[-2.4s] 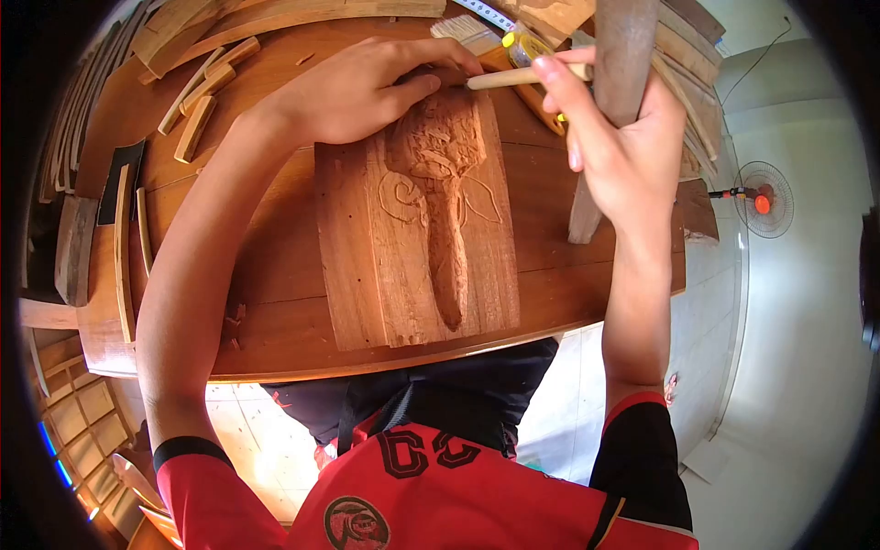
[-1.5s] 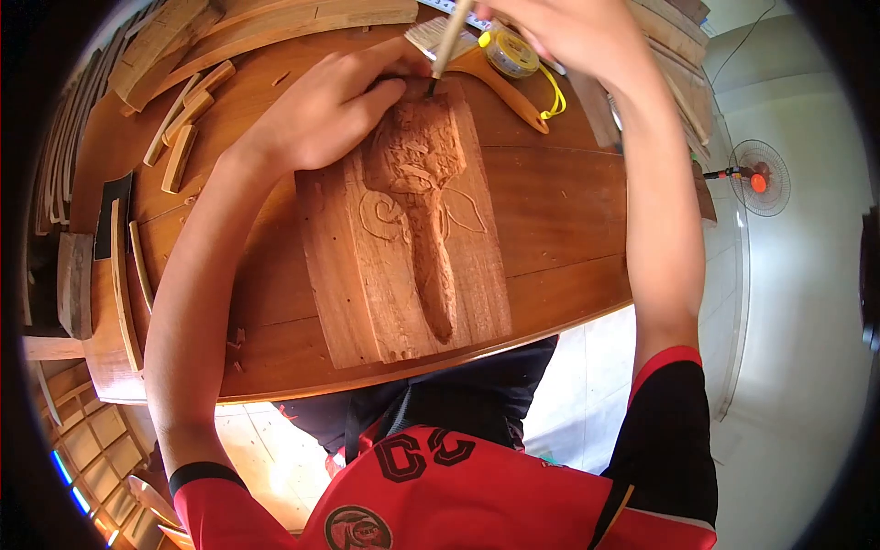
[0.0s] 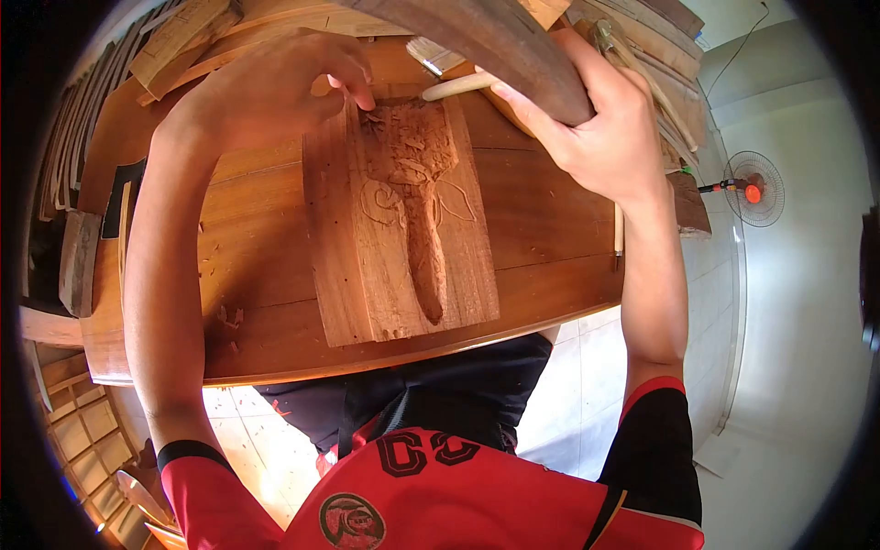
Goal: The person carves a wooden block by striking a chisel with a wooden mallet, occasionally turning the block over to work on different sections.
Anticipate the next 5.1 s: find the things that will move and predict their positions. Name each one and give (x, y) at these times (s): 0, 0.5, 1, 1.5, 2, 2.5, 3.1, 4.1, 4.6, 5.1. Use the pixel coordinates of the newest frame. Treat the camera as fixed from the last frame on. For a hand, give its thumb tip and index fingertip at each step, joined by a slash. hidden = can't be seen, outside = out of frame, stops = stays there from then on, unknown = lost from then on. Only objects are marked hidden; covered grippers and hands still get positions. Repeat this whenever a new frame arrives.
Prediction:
wood-handled chisel: (465, 85) (424, 74) (389, 74) (373, 81) (372, 70) (372, 62) (355, 49) (363, 44) (360, 49) (351, 49)
dark wooden mallet bar: (502, 44) (469, 31) (348, 35) (321, 47) (326, 30) (374, 28) (503, 42) (519, 47) (524, 64) (523, 104)
left hand: (338, 94)/(351, 95) (320, 88)/(341, 88) (351, 95)/(362, 60) (348, 102)/(356, 76) (349, 94)/(363, 64) (364, 87)/(362, 63) (352, 86)/(352, 65) (354, 84)/(354, 64) (353, 71)/(349, 53) (348, 43)/(354, 48)
right hand: (500, 95)/(522, 51) (474, 62)/(483, 26) (426, 66)/(436, 27) (405, 60)/(413, 31) (411, 56)/(401, 18) (402, 44)/(397, 12) (448, 54)/outside (521, 44)/outside (485, 38)/outside (480, 50)/outside

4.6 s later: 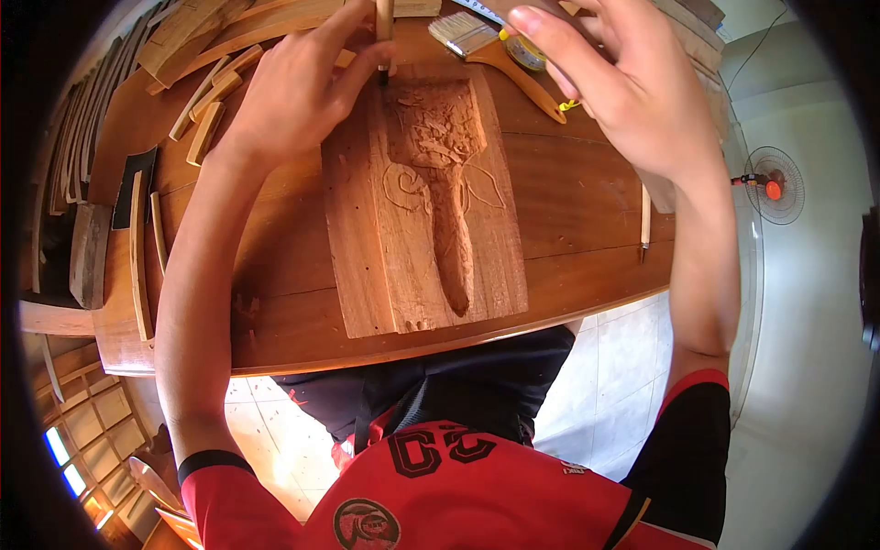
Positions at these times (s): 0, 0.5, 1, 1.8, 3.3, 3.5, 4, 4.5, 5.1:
wood-handled chisel: (384, 27) (374, 27) (386, 34) (395, 33) (392, 27) (392, 28) (401, 30) (412, 25) (382, 14)
dark wooden mallet bar: (567, 44) (561, 86) (565, 67) (589, 56) (583, 80) (567, 55) (590, 59) (630, 48) (588, 82)
left hand: (377, 50)/(372, 31) (372, 20)/(377, 26) (380, 58)/(388, 44) (384, 62)/(389, 48) (387, 51)/(384, 46) (387, 58)/(386, 47) (393, 60)/(390, 48) (396, 57)/(385, 41) (397, 40)/(393, 37)
right hand: (526, 15)/outside (517, 28)/outside (544, 67)/outside (559, 67)/outside (569, 49)/outside (562, 72)/outside (560, 57)/outside (603, 27)/outside (572, 42)/outside

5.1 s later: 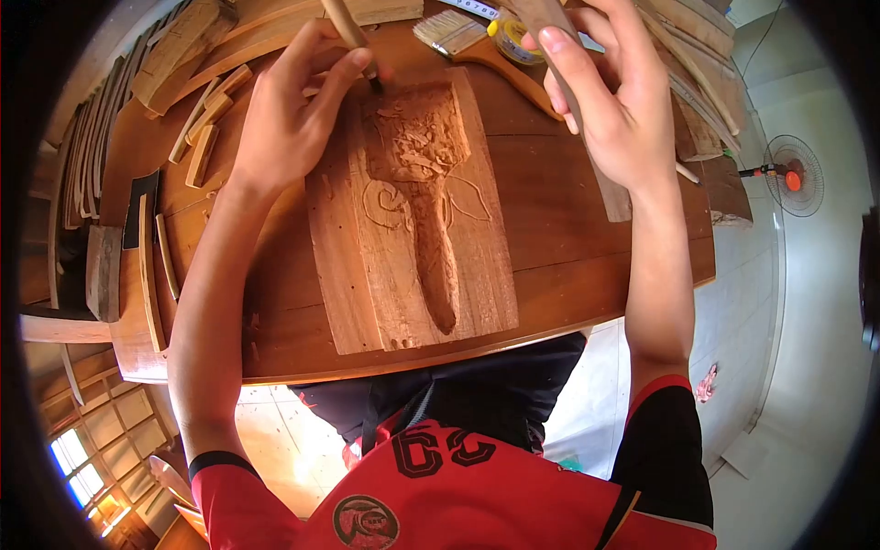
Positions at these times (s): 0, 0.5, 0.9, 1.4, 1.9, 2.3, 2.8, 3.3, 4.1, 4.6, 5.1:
wood-handled chisel: (346, 27) (375, 36) (374, 38) (371, 27) (375, 33) (395, 39) (384, 32) (377, 32) (420, 34) (414, 33) (408, 44)
dark wooden mallet bar: (571, 76) (582, 47) (514, 66) (611, 28) (605, 49) (601, 63) (640, 38) (600, 44) (546, 49) (559, 56) (571, 57)
left hand: (364, 52)/(363, 48) (362, 75)/(369, 60) (380, 74)/(374, 60) (373, 57)/(370, 44) (386, 65)/(380, 57) (393, 68)/(389, 52) (387, 64)/(381, 52) (393, 55)/(390, 47) (408, 68)/(402, 57) (409, 64)/(400, 52) (414, 54)/(404, 45)
right hand: (546, 32)/outside (556, 55)/outside (529, 80)/(509, 0) (596, 43)/outside (590, 47)/outside (554, 55)/outside (636, 52)/outside (596, 47)/outside (601, 76)/outside (580, 57)/outside (569, 55)/outside

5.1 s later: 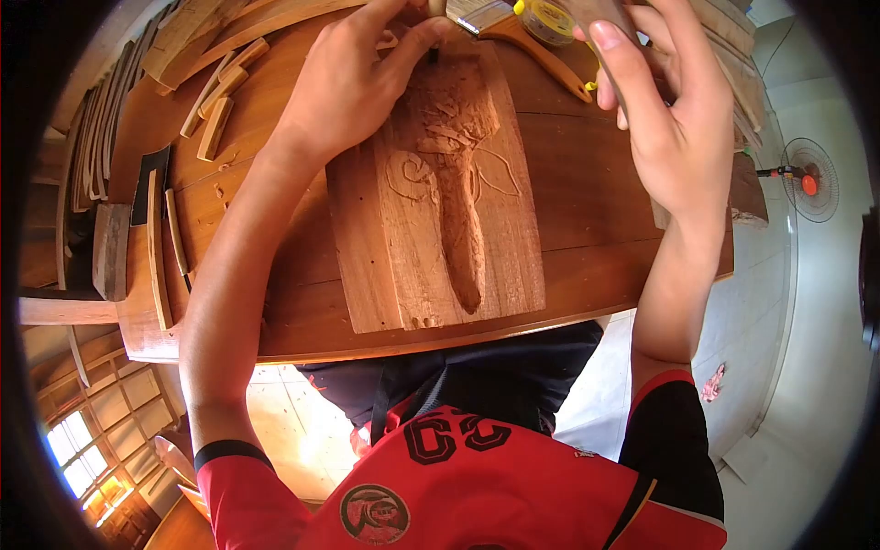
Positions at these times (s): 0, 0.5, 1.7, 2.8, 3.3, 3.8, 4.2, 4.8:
wood-handled chisel: (437, 14) (429, 41) (437, 17) (445, 36) outside (381, 49) (349, 47) (336, 66)
dark wooden mallet bar: (609, 34) (559, 44) (665, 25) (554, 21) (521, 32) (523, 52) (538, 60) (496, 57)
left hand: (444, 23)/(433, 15) (430, 7)/(413, 10) (429, 36)/(421, 14) (414, 85)/(435, 51) (320, 26)/(335, 52) (395, 110)/(343, 98) (358, 93)/(315, 100) (344, 90)/(304, 101)
right hand: (607, 32)/outside (554, 35)/outside (643, 26)/outside (574, 54)/outside (533, 60)/(537, 8) (507, 65)/(511, 24) (505, 88)/(519, 14) (504, 96)/(484, 14)

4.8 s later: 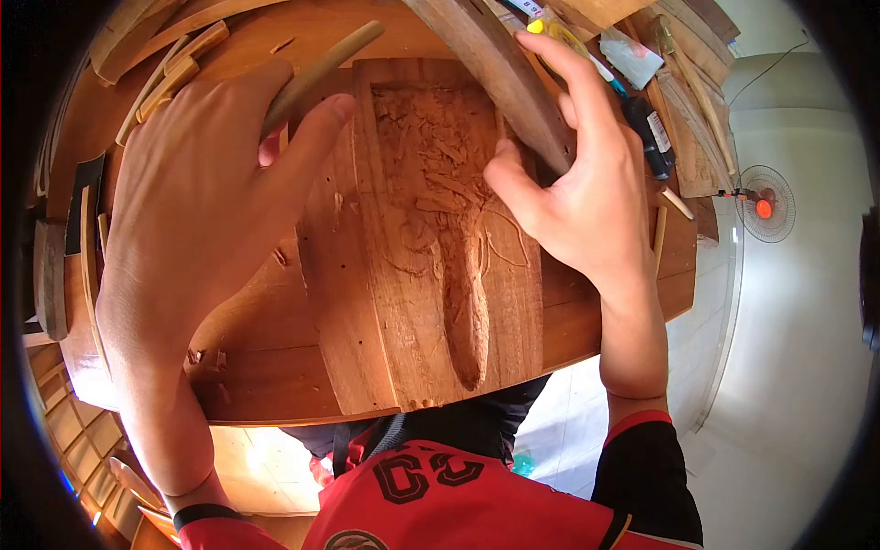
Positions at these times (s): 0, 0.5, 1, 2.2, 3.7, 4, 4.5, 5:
wood-handled chisel: (316, 76) (427, 23) (539, 136) (411, 45) (332, 94) (248, 242) (304, 34) (351, 77)
dark wooden mallet bar: (523, 96) (640, 103) (639, 114) (596, 154) (567, 145) (510, 156) (585, 142) (593, 146)
carved wooden block: (428, 234) (428, 234) (428, 234) (364, 293) (368, 318) (369, 294) (394, 233) (394, 233)
left hand: (324, 113)/(267, 120) (358, 63)/(370, 34) (471, 143)/(480, 106) (386, 116)/(391, 91) (303, 180)/(328, 139) (271, 297)/(278, 247) (311, 82)/(308, 67) (338, 126)/(379, 77)
right hand: (518, 144)/(524, 40) (612, 83)/(627, 47) (613, 90)/(606, 58) (537, 207)/(557, 129) (523, 184)/(543, 95) (479, 227)/(513, 114) (532, 162)/(581, 71) (538, 145)/(583, 53)

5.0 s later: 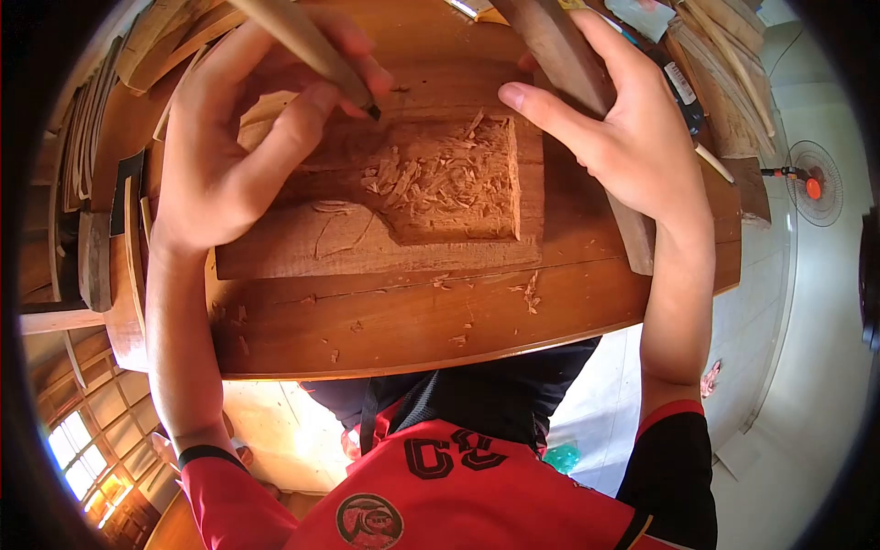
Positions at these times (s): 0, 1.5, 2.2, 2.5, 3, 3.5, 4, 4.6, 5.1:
wood-handled chisel: (314, 49) (331, 47) (346, 56) (342, 60) (346, 65) (340, 59) (341, 61) (431, 57) (408, 29)
dark wooden mallet bar: (577, 80) (507, 75) (541, 83) (524, 84) (510, 89) (537, 82) (611, 81) (631, 90) (682, 68)
left hand: (308, 89)/(340, 46) (323, 72)/(352, 23) (322, 80)/(363, 31) (321, 84)/(358, 34) (328, 85)/(361, 37) (323, 88)/(359, 36) (329, 85)/(357, 32) (458, 45)/outside (396, 87)/(423, 42)
right hand: (513, 83)/outside (481, 109)/(517, 58) (488, 107)/(539, 73) (487, 106)/(537, 78) (497, 108)/(530, 76) (503, 97)/(555, 78) (554, 74)/(589, 58) (567, 55)/(591, 37) (615, 34)/outside

